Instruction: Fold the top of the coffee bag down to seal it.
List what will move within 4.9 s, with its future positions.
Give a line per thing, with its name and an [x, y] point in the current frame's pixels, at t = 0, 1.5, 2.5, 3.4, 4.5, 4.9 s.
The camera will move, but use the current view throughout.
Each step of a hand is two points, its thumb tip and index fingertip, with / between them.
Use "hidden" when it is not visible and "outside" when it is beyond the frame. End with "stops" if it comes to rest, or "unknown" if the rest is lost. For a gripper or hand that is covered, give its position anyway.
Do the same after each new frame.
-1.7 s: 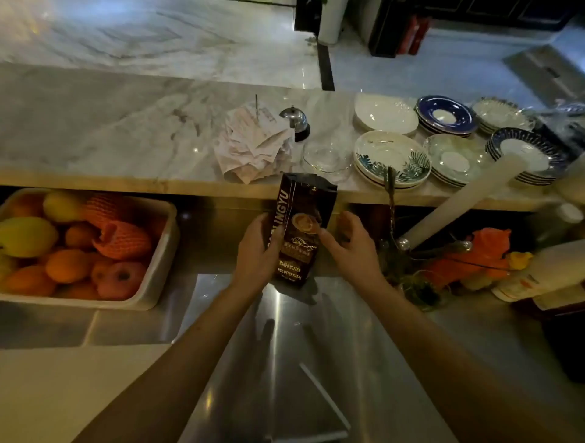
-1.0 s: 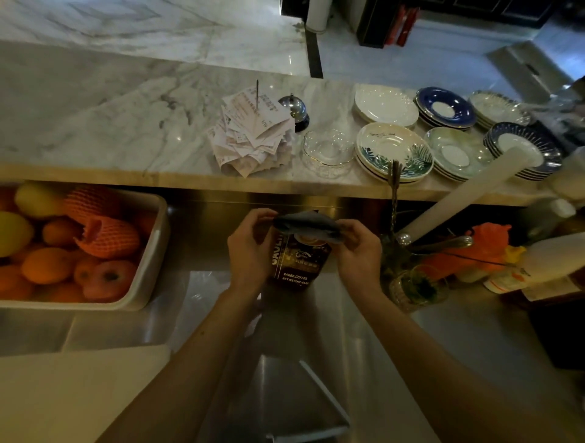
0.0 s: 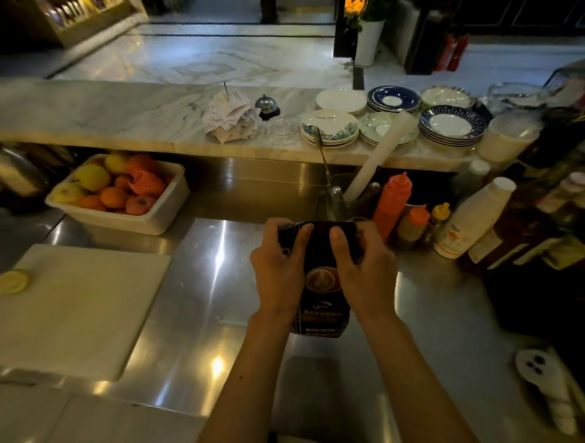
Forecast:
black coffee bag: [320, 281] [245, 230] [242, 214] [266, 219] [255, 220] [252, 220]
left hand: [306, 224]/[298, 225] [197, 146]/[223, 157] [215, 164]/[225, 147] [241, 187]/[242, 172] [247, 156]/[248, 164] [245, 153]/[241, 158]
right hand: [334, 227]/[339, 229] [276, 144]/[269, 176] [271, 182]/[265, 145] [309, 182]/[279, 187] [265, 146]/[276, 162] [264, 143]/[271, 148]

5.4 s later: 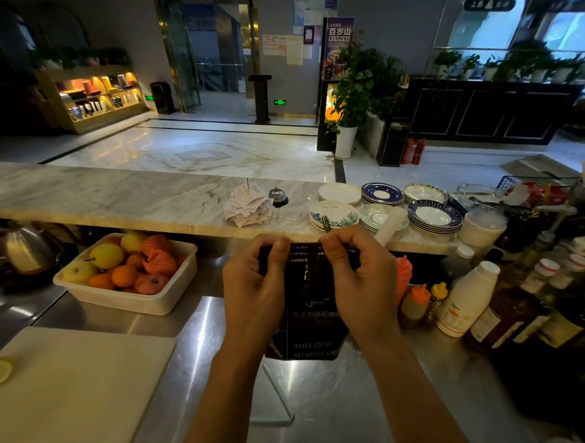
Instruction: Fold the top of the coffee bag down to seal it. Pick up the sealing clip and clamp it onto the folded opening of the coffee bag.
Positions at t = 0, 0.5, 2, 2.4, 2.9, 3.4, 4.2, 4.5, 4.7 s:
black coffee bag: [308, 301] [293, 286] [306, 309] [274, 315] [188, 361] [167, 379] [234, 359] [286, 346] [293, 341]
light blue sealing clip: [273, 407] [273, 407] [273, 407] [273, 407] [273, 407] [270, 413] [301, 337] [295, 309] [292, 317]
left hand: [283, 235]/[296, 248] [253, 222]/[265, 232] [281, 281]/[285, 258] [251, 295]/[256, 277] [178, 347]/[178, 337] [158, 372]/[157, 359] [222, 346]/[227, 337] [267, 331]/[273, 322] [277, 321]/[280, 313]
right hand: [328, 234]/[324, 243] [377, 218]/[357, 223] [329, 275]/[324, 263] [296, 291]/[287, 276] [267, 362]/[271, 350] [284, 438]/[281, 433] [326, 360]/[323, 351] [331, 326]/[328, 315] [334, 317]/[334, 306]

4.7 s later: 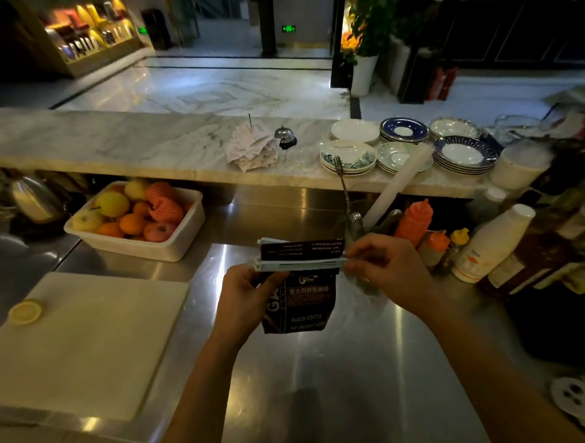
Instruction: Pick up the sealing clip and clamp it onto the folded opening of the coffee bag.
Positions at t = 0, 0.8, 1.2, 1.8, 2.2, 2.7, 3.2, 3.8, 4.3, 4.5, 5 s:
black coffee bag: [301, 288] [313, 282] [322, 282] [333, 273] [334, 271] [334, 270] [327, 270] [313, 269] [284, 263] [284, 260] [210, 264]
light blue sealing clip: [300, 264] [296, 263] [303, 261] [318, 249] [317, 245] [317, 244] [310, 241] [296, 242] [268, 229] [268, 227] [197, 229]
left hand: [283, 268]/[287, 260] [294, 263]/[302, 262] [304, 262]/[311, 252] [294, 260]/[289, 232] [281, 251]/[284, 235] [281, 246]/[284, 233] [271, 240]/[276, 233] [304, 238]/[297, 231] [251, 228]/[254, 223] [255, 228]/[252, 218] [182, 243]/[184, 230]
right hand: [345, 264]/[346, 253] [348, 249]/[343, 230] [343, 252]/[346, 232] [359, 248]/[360, 230] [359, 244]/[359, 226] [362, 241]/[359, 223] [353, 241]/[351, 222] [325, 245]/[327, 223] [325, 232]/[316, 215] [323, 224]/[313, 212] [246, 243]/[237, 229]

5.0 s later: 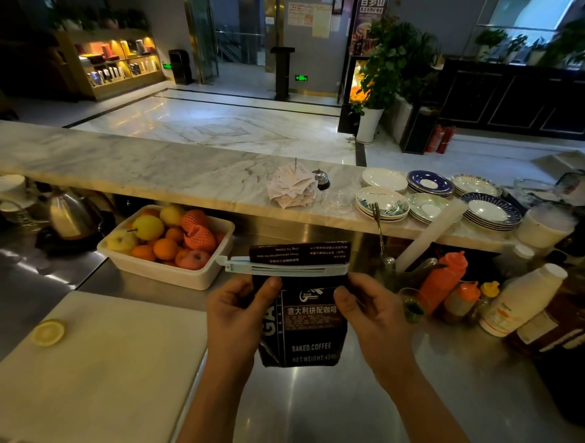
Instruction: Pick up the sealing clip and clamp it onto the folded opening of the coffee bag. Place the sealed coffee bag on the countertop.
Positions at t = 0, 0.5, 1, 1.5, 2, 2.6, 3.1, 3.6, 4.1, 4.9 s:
black coffee bag: [302, 305] [251, 317] [139, 401] hidden hidden hidden hidden hidden hidden hidden
light blue sealing clip: [283, 269] [233, 284] [85, 382] hidden hidden hidden hidden hidden hidden hidden
left hand: [275, 282]/[277, 269] [236, 334]/[222, 290] outside/[120, 412] unknown
right hand: [337, 287]/[329, 273] [281, 284]/[271, 279] [190, 389]/[175, 342] unknown

